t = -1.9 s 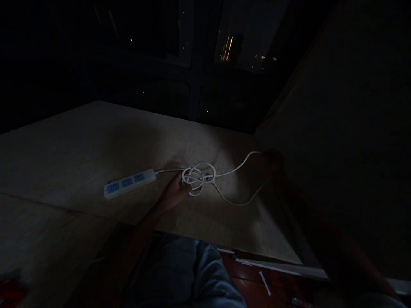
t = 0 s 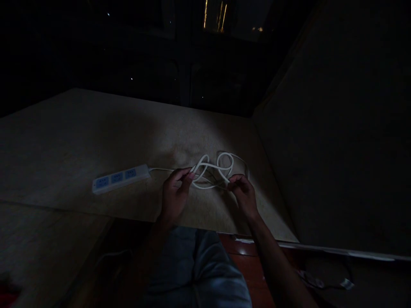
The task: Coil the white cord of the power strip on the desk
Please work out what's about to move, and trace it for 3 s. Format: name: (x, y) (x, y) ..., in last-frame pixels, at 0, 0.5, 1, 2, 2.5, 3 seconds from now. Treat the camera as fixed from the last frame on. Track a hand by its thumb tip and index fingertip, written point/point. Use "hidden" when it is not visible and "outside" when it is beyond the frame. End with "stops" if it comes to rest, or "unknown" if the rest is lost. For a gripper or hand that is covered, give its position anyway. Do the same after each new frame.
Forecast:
white power cord with plug: (209, 169) (203, 173) (201, 173) (195, 179) (205, 169) (206, 188)
white power strip with blue sockets: (120, 178) (122, 179) (128, 181) stops
left hand: (194, 173)/(194, 171) (174, 158)/(175, 162) (168, 155)/(167, 155) (197, 182)/(196, 168) (183, 175)/(179, 168) (191, 183)/(192, 177)
right hand: (229, 184)/(231, 183) (241, 186)/(239, 184) (248, 179)/(250, 177) (204, 182)/(193, 174) (231, 158)/(232, 159) (231, 184)/(229, 183)

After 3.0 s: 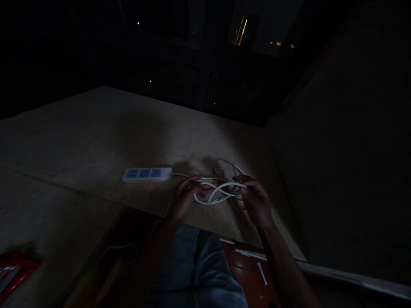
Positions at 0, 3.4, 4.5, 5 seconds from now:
white power cord with plug: (216, 189) (202, 164) (216, 144) (208, 151)
left hand: (203, 183)/(203, 177) (183, 152)/(191, 145) (163, 136)/(166, 137) unknown
right hand: (242, 188)/(240, 188) (253, 176)/(251, 168) (276, 164)/(274, 164) (276, 170)/(274, 168)

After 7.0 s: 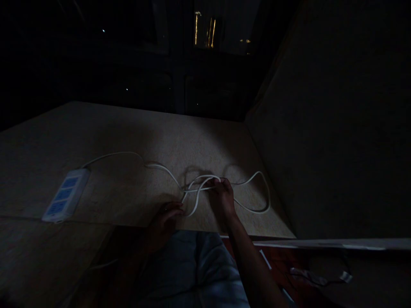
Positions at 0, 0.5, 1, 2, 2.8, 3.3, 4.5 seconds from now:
white power cord with plug: (199, 184) (202, 188) (206, 177) (192, 189) (198, 180) (203, 176) (177, 188)
left hand: (177, 217)/(184, 215) (197, 208)/(195, 215) (213, 188)/(211, 188) unknown
right hand: (216, 180)/(217, 183) (214, 179)/(215, 181) (209, 183)/(209, 184) (225, 175)/(224, 177) (220, 174)/(218, 178) (217, 176)/(217, 179) unknown

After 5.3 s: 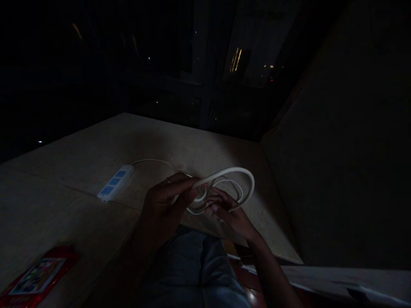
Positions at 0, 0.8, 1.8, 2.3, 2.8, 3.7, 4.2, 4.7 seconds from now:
white power cord with plug: (209, 184) (211, 193) (218, 216) (216, 199) (207, 194) (181, 181) (187, 183) (194, 192)
left hand: (201, 188)/(208, 186) (197, 198)/(195, 183) (217, 199)/(223, 218) (214, 205)/(208, 209) (197, 189)/(198, 190) (175, 159)/(176, 157) (179, 178)/(178, 168) (193, 185)/(200, 173)
right hand: (213, 208)/(210, 189) (276, 218)/(246, 219) (241, 234)/(229, 230) (226, 213)/(230, 208) (232, 210)/(231, 203) (284, 175)/(280, 181) unknown

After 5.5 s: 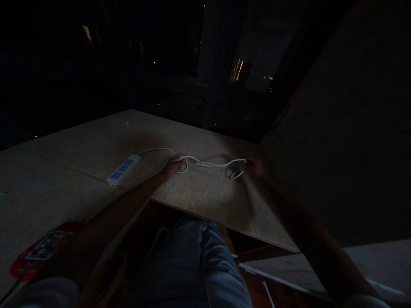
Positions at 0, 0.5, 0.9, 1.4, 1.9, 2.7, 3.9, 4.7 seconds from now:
white power cord with plug: (205, 163) (197, 173) (195, 173) (204, 176) (206, 182) (207, 185) (206, 187) (225, 197)
right hand: (241, 162)/(242, 164) (250, 179)/(248, 179) (241, 191)/(236, 181) (259, 194)/(255, 191) (260, 196)/(262, 189) (228, 207)/(226, 198) (227, 209)/(223, 205) (226, 192)/(223, 189)

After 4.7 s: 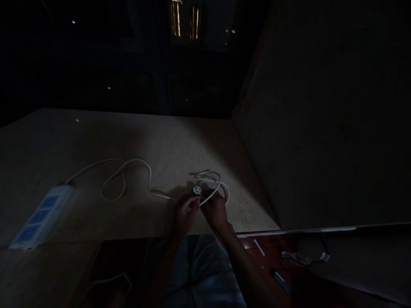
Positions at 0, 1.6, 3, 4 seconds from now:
white power cord with plug: (200, 203) (193, 173) (189, 191) (211, 190)
right hand: (201, 197)/(198, 193) (216, 185)/(212, 183) (223, 187)/(223, 182) (222, 186)/(223, 175)

